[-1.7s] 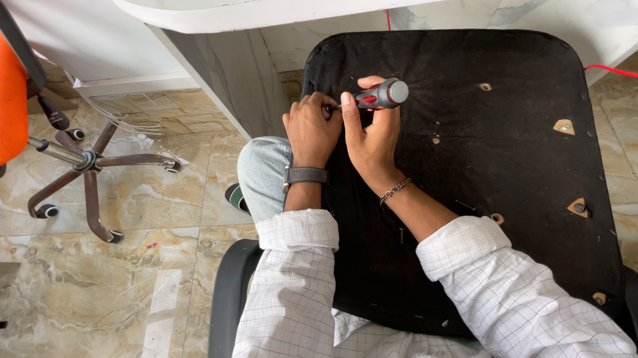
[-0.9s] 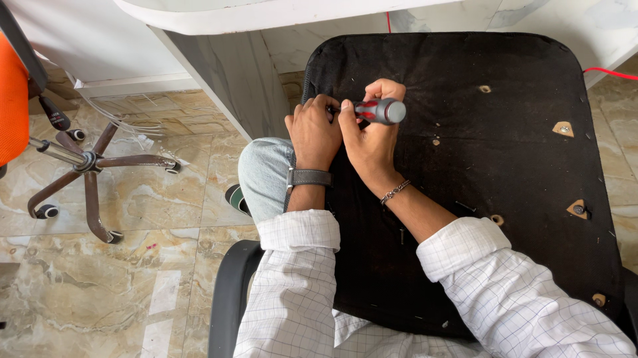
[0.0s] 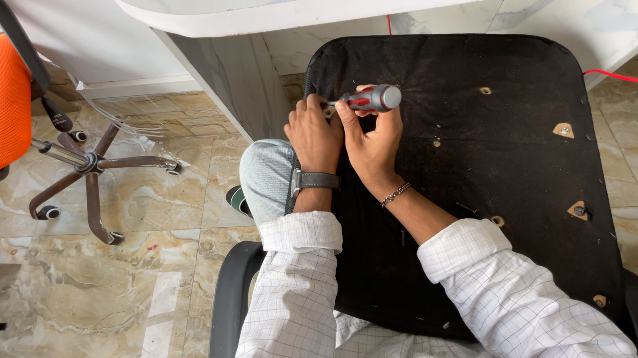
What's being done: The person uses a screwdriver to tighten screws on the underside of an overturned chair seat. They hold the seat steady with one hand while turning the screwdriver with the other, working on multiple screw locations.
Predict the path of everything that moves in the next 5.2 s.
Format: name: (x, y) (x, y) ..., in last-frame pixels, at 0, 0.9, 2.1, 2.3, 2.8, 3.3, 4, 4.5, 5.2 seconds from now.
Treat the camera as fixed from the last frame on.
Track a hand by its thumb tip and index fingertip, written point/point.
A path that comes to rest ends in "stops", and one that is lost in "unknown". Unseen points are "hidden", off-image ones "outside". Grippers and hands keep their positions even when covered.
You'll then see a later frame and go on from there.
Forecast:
grey and red screwdriver: (369, 98) (388, 89) (374, 96) (374, 99) (376, 97) (374, 117) (379, 103) stops
left hand: (337, 108)/(322, 104) (335, 118)/(326, 114) (341, 115)/(335, 110) (342, 116)/(336, 110) (338, 116)/(336, 108) (342, 120)/(339, 112) stops
right hand: (337, 105)/(358, 91) (358, 93)/(372, 92) (347, 103)/(364, 86) (354, 108)/(369, 81) (349, 106)/(366, 92) (347, 118)/(361, 105) (353, 107)/(363, 103) (354, 107)/(366, 103) (347, 108)/(364, 101)

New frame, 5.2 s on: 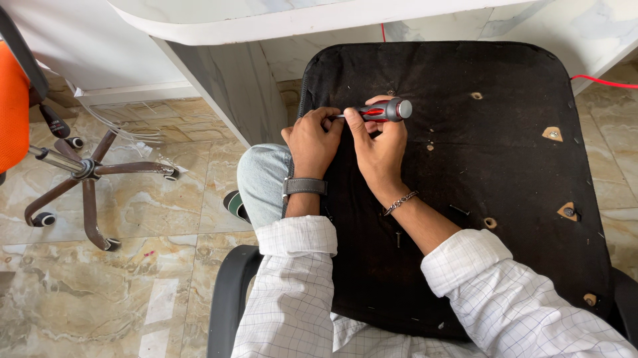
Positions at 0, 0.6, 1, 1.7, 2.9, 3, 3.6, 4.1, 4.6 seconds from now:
grey and red screwdriver: (378, 111) (376, 120) (376, 115) (373, 125) (377, 115) (371, 123) (374, 110) (377, 107) (369, 116)

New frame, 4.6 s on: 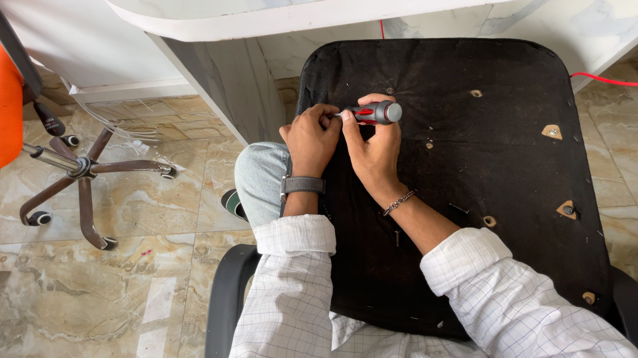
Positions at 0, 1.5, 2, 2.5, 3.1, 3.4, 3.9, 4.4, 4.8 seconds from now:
grey and red screwdriver: (369, 114) (373, 107) (372, 115) (369, 112) (369, 116) (375, 105) (376, 102) (373, 108) (372, 114)
right hand: (345, 116)/(359, 103) (345, 112)/(367, 96) (351, 122)/(363, 107) (343, 118)/(365, 103) (344, 121)/(359, 104) (347, 114)/(365, 97) (352, 113)/(371, 94) (345, 114)/(356, 100) (340, 114)/(354, 107)

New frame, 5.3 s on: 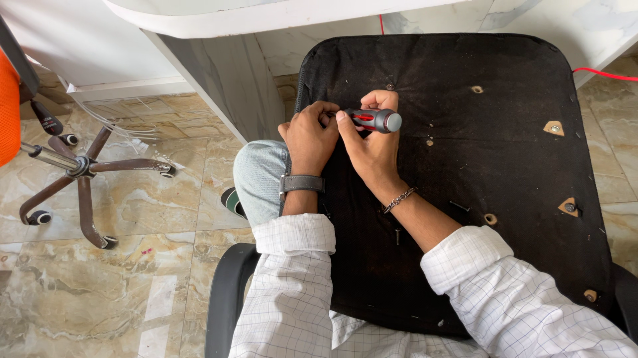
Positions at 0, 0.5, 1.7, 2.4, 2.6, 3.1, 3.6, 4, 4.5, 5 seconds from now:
grey and red screwdriver: (369, 118) (370, 109) (367, 113) (372, 105) (372, 108) (373, 101) (370, 103) (372, 108) (370, 111) (367, 120)
right hand: (340, 114)/(363, 101) (346, 118)/(364, 100) (340, 118)/(362, 100) (344, 115)/(361, 98) (341, 113)/(361, 101) (346, 112)/(366, 94) (343, 111)/(366, 91) (342, 112)/(356, 99) (342, 113)/(355, 103) (337, 115)/(351, 110)

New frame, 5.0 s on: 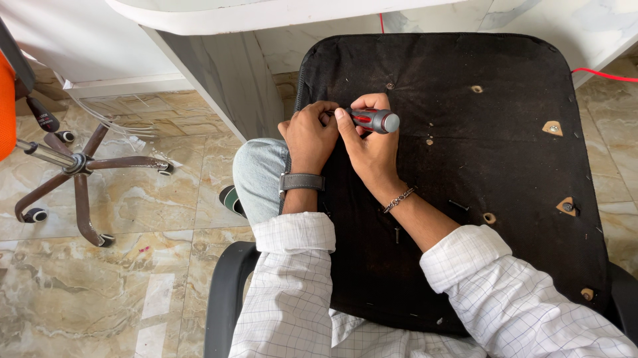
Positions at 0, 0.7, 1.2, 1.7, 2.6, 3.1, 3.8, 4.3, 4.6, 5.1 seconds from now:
right hand: (337, 113)/(351, 109) (342, 114)/(354, 101) (354, 120)/(357, 101) (346, 119)/(358, 106) (340, 112)/(360, 105) (343, 111)/(359, 103) (342, 112)/(358, 105) (353, 117)/(366, 96) (347, 111)/(360, 101) (345, 113)/(358, 102)

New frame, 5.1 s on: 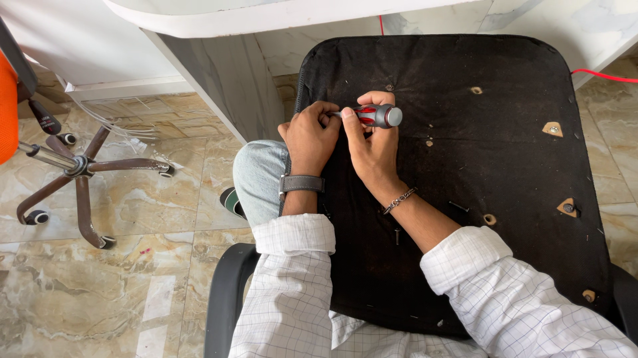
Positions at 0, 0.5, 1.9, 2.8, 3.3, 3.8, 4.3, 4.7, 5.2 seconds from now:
grey and red screwdriver: (369, 115) (373, 113) (372, 121) (385, 112) (382, 120) (380, 121) (373, 119) (367, 124) (369, 118)
small black screw: hidden hidden hidden (325, 104) (323, 112) (324, 110) (314, 118) (314, 118) (310, 113)
left hand: (337, 117)/(335, 112) (336, 119)/(335, 111) (337, 119)/(335, 112) (334, 112)/(331, 99) (331, 119)/(329, 108) (330, 114)/(330, 107) (326, 127)/(318, 117) (328, 128)/(319, 115) (321, 123)/(315, 111)
right hand: (344, 113)/(358, 102) (357, 117)/(368, 101) (344, 112)/(361, 105) (355, 100)/(362, 99) (349, 106)/(357, 104) (351, 105)/(359, 104) (342, 109)/(347, 109) (338, 111)/(343, 112) (339, 104)/(344, 104)

